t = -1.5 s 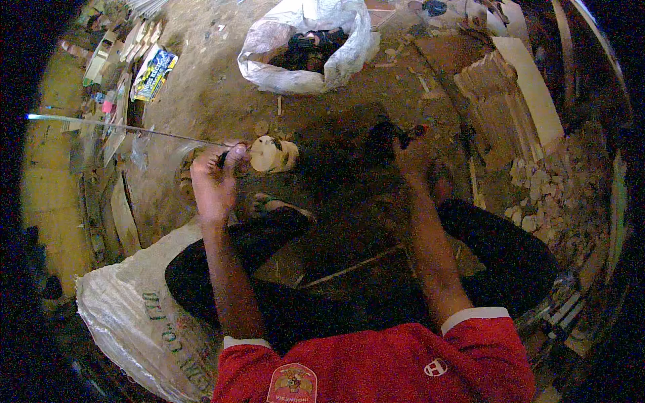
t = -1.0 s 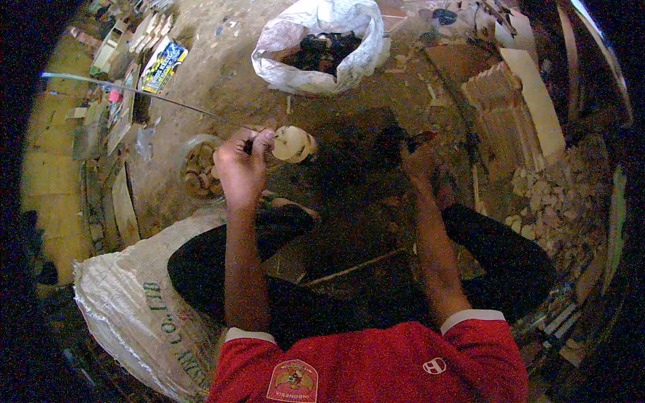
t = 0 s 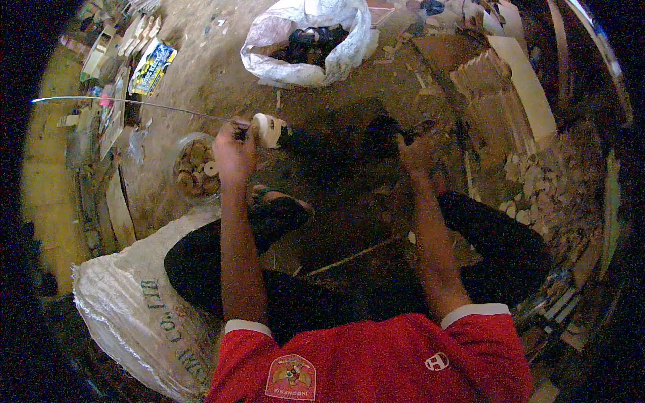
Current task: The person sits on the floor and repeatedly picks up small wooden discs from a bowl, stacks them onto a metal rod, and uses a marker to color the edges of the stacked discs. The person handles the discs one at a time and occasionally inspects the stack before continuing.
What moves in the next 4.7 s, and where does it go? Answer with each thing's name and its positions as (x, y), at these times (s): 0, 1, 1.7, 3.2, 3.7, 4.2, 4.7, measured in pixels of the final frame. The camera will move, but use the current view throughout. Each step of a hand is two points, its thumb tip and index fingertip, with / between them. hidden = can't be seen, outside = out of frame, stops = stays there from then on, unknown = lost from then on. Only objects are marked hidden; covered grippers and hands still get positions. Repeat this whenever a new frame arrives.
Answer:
paintbrush with red-tipped handle: (411, 132) (355, 131) (339, 145) (324, 155) (318, 153) (317, 145) (327, 136)
right hand: (399, 139)/(420, 137) (338, 129)/(359, 120) (325, 151)/(335, 145) (315, 155)/(317, 142) (309, 152)/(310, 143) (309, 158)/(311, 145) (312, 150)/(316, 139)

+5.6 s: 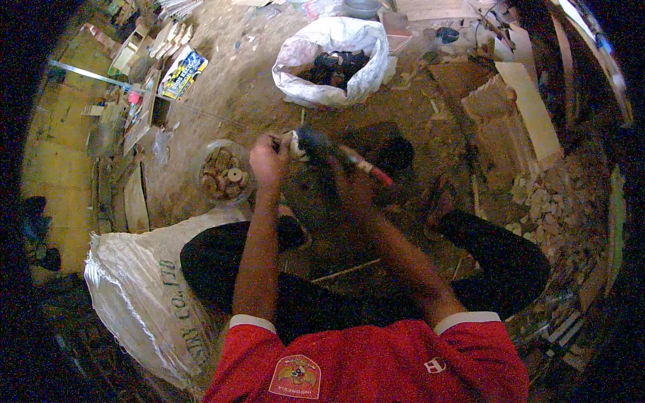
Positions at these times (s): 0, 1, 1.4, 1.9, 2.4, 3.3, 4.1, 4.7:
paintbrush with red-tipped handle: (348, 155) (337, 160) (334, 154) (347, 152) (343, 157) (353, 145) (347, 169) (346, 173)
right hand: (336, 162)/(343, 154) (328, 168)/(333, 159) (325, 165)/(330, 158) (330, 163)/(334, 156) (328, 166)/(331, 158) (332, 150)/(342, 148) (334, 170)/(344, 166) (334, 178)/(345, 173)

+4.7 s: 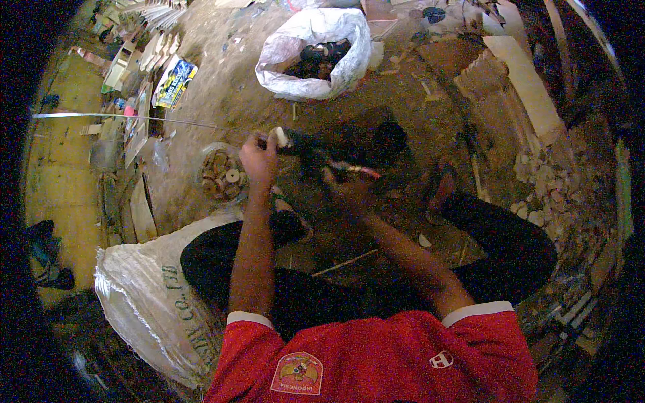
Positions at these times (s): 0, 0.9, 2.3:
wooden discs stacked on a metal rod: (279, 138) (287, 139) (296, 135)
paintbrush with red-tipped handle: (338, 164) (349, 154) (351, 135)
left hand: (274, 133)/(266, 139) (281, 134)/(275, 137) (289, 132)/(278, 142)
right hand: (326, 171)/(337, 165) (327, 157)/(335, 153) (332, 142)/(346, 136)

